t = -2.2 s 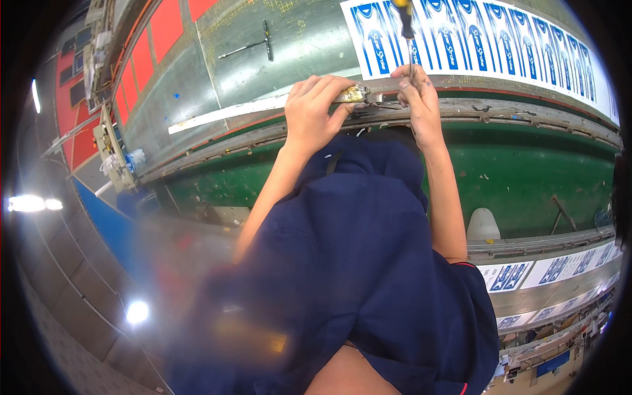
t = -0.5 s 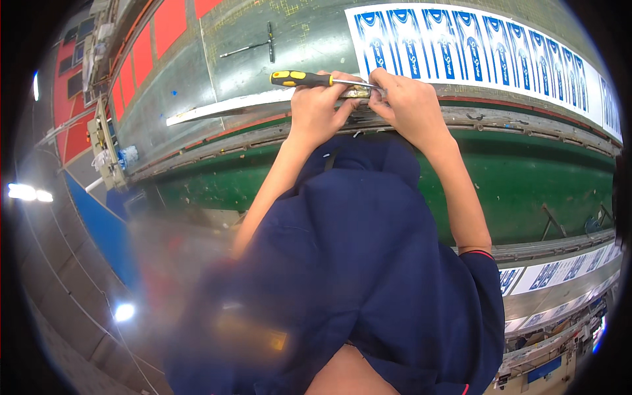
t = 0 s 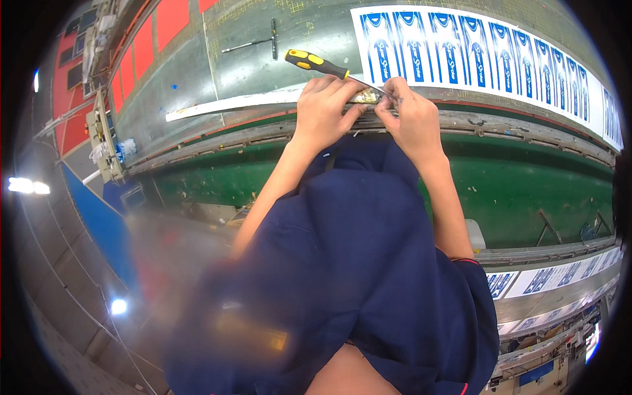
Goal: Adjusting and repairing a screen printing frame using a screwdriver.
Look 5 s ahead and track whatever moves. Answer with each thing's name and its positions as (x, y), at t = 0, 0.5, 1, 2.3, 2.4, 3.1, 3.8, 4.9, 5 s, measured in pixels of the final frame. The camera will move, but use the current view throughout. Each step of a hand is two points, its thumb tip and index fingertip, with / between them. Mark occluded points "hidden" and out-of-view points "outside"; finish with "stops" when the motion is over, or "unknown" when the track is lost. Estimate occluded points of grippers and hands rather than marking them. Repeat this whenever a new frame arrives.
yellow and black screwdriver: (342, 73) (359, 57) (376, 51) (391, 77) (389, 74) (410, 85) (392, 79) (368, 89) (378, 84)
wooden screen printing frame with blue mesh: (267, 98) (269, 98) (268, 102) (280, 116) (278, 114) (283, 105) (287, 103) (279, 106) (282, 101)
left hand: (362, 105)/(362, 89) (359, 107)/(362, 91) (361, 108)/(363, 94) (388, 130)/(390, 112) (385, 132)/(387, 114) (369, 136)/(374, 114) stops
right hand: (383, 102)/(389, 92) (381, 102)/(388, 96) (376, 92)/(379, 95) (403, 114)/(407, 115) (400, 116)/(404, 114) (395, 130)/(400, 129) (392, 121)/(395, 123) (392, 126)/(397, 119) (396, 125)/(401, 118)

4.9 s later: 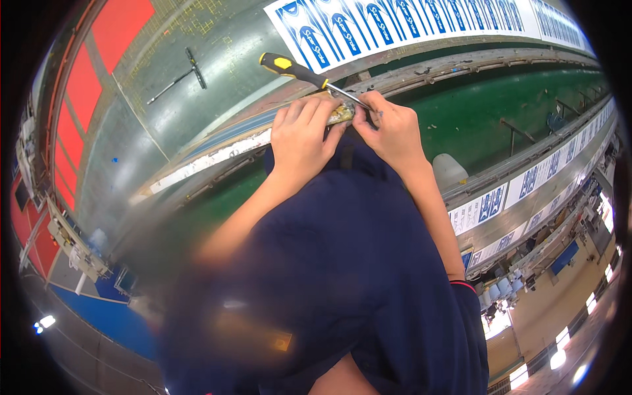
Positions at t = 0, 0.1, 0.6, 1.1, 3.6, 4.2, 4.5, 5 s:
yellow and black screwdriver: (321, 82) (329, 73) (328, 79) (315, 90) (320, 74) (323, 66) (330, 61) (348, 47)
left hand: (341, 124)/(338, 104) (340, 123)/(338, 103) (339, 117)/(335, 97) (335, 111)/(328, 93) (337, 113)/(332, 96) (339, 113)/(336, 94) (340, 114)/(339, 95) (345, 117)/(338, 94)
right hand: (358, 110)/(361, 102) (361, 107)/(364, 98) (357, 111)/(358, 101) (358, 103)/(354, 93) (353, 99)/(360, 93) stops

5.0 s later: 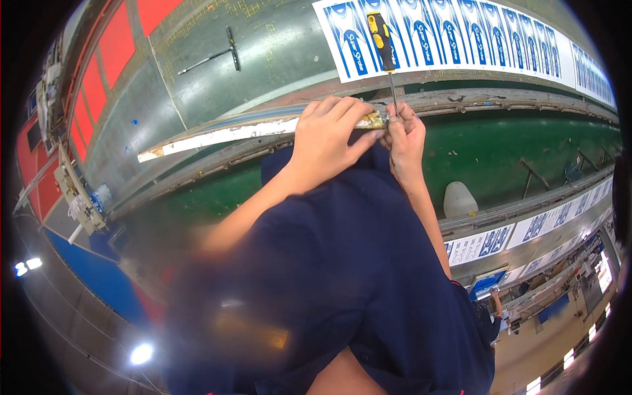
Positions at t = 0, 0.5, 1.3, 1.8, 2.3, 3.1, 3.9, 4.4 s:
yellow and black screwdriver: (389, 65) (385, 69) (398, 75) (407, 84) (407, 97) (402, 102) (390, 128) (413, 129)
wooden screen printing frame with blue mesh: (261, 123) (285, 120) (280, 128) (282, 150) (316, 130) (328, 141) (312, 145) (310, 148)
left hand: (373, 134)/(371, 111) (374, 107)/(372, 104) (372, 115)/(371, 110) (359, 163)/(372, 157) (360, 170)/(377, 166) (387, 160)/(385, 154) (376, 151)/(378, 144) (369, 178)/(378, 155)
right hand: (386, 116)/(385, 117) (373, 115)/(377, 110) (375, 119)/(377, 117) (387, 118)/(388, 120) (390, 124)/(385, 137) (392, 134)/(385, 139) (369, 167)/(371, 167) (384, 160)/(382, 159)

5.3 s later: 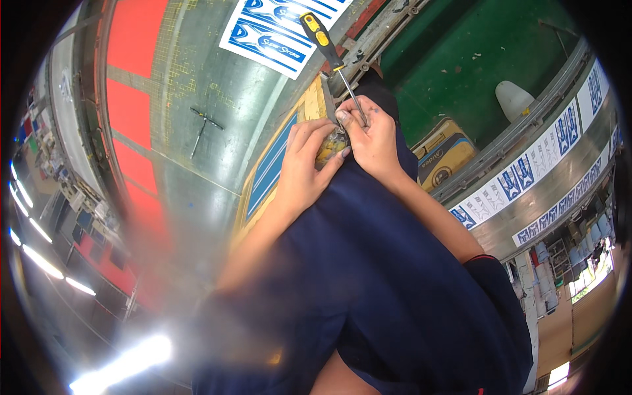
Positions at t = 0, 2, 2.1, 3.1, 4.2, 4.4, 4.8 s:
yellow and black screwdriver: (337, 64) (308, 130) (308, 129) (282, 136) (386, 56) (389, 58) (390, 61)
wooden screen printing frame with blue mesh: (276, 166) (268, 182) (268, 182) (259, 172) (255, 165) stops
left hand: (341, 158)/(336, 131) (340, 163)/(325, 132) (341, 164)/(325, 132) (335, 158)/(321, 119) (328, 150)/(320, 113) (328, 148)/(324, 116) (327, 150)/(327, 122)
right hand: (342, 110)/(343, 113) (354, 144)/(350, 133) (354, 145)/(351, 135) (341, 135)/(335, 127) (361, 81)/(355, 92) stops

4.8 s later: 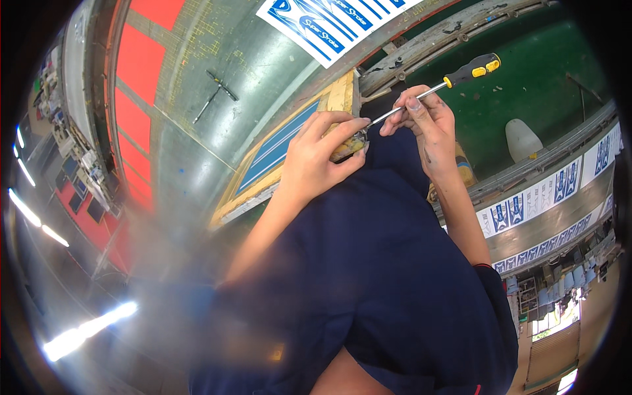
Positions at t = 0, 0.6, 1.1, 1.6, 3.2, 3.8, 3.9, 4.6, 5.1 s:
left hand: (355, 151)/(365, 124) (358, 153)/(365, 129) (362, 152)/(366, 129) (379, 151)/(378, 134) (373, 134)/(370, 124) (376, 135)/(368, 126) (376, 135)/(368, 126) (373, 132)/(365, 127) (371, 127)/(359, 121)
right hand: (410, 98)/(400, 103) (412, 100)/(401, 106) (414, 103)/(403, 108) (402, 117)/(398, 119) (474, 101)/(462, 86) (473, 89)/(461, 72) (470, 86)/(460, 69) (459, 76)/(472, 90) (455, 72)/(478, 108)

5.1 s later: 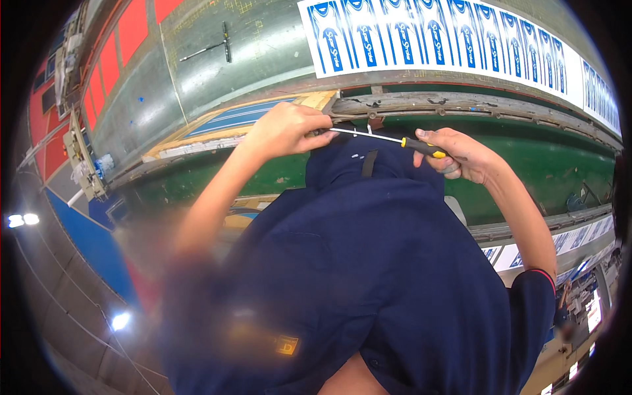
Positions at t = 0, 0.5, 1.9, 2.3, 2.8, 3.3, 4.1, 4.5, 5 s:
yellow and black screwdriver: (401, 141) (397, 123) (397, 128) (398, 125) (411, 118) outside outside stops
wooden screen printing frame with blue mesh: (243, 118) (238, 120) (241, 115) (242, 114) (240, 113) (222, 110) (203, 110) (215, 98) (259, 4)
left hand: (331, 138)/(323, 130) (330, 136)/(322, 129) (334, 135)/(328, 126) (334, 138)/(328, 130) (349, 148)/(348, 123) (349, 108)/(325, 88) (315, 81)/(312, 74) (260, 108)/(252, 104) (268, 98)/(271, 93)
right hand: (419, 129)/(422, 163) (418, 135)/(429, 122) (412, 134)/(425, 140) (409, 126)/(433, 145) (423, 114)/(447, 133) outside (318, 33)/(317, 33) (268, 91)/(267, 71) (382, 1)/outside

